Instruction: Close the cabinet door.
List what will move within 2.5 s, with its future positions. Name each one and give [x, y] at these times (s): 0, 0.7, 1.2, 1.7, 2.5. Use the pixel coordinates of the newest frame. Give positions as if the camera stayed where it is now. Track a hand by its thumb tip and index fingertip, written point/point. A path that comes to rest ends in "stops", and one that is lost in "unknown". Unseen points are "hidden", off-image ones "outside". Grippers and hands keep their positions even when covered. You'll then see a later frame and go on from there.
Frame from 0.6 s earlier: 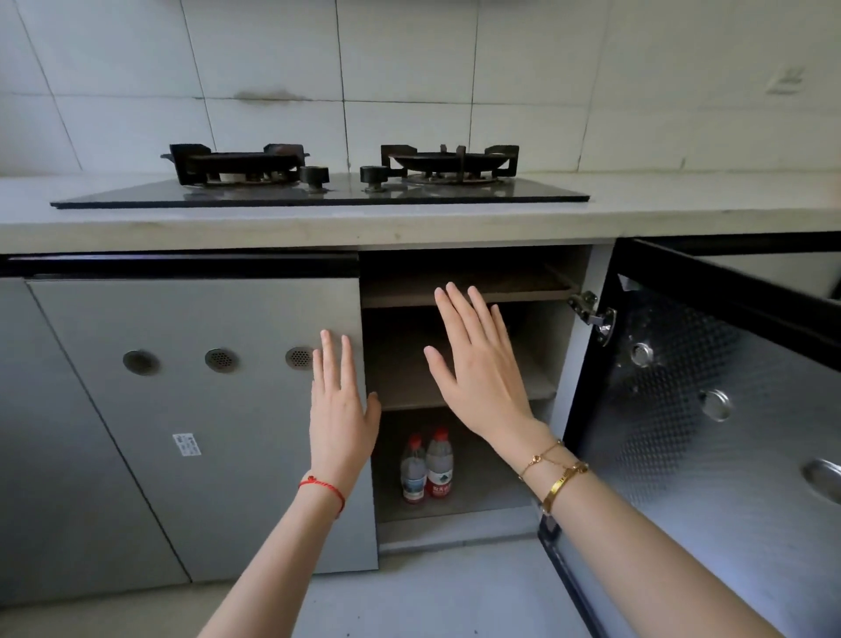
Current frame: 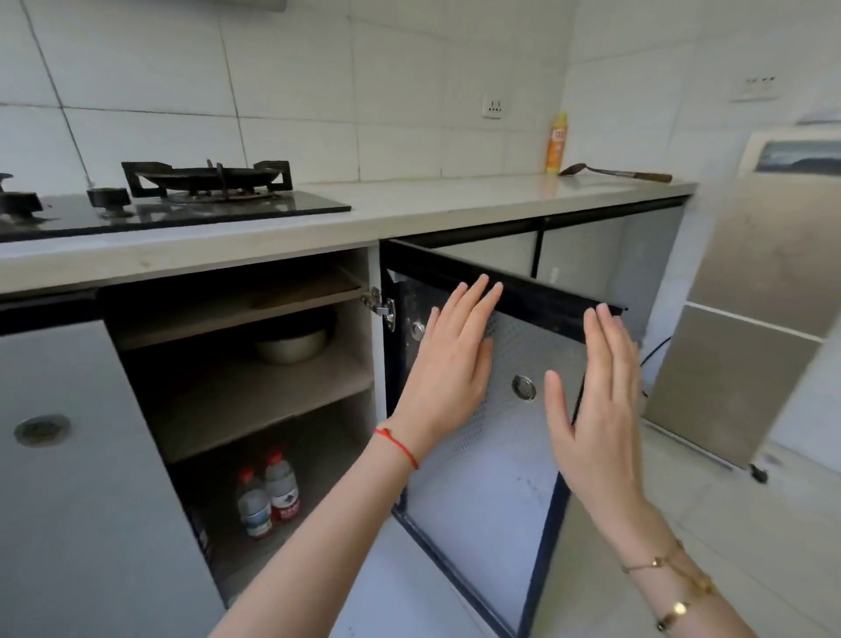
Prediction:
gray cabinet door with black trim and round vents: [484, 434] [482, 454] [381, 497] [311, 443] [296, 397]
left hand: [483, 339]/[495, 286] [504, 346]/[520, 290] [294, 489]/[253, 430] [109, 548]/[36, 495] [162, 453]/[126, 394]
right hand: [558, 367]/[595, 312] [574, 401]/[594, 347] [375, 443]/[377, 380] [174, 410]/[155, 347] [132, 367]/[113, 309]

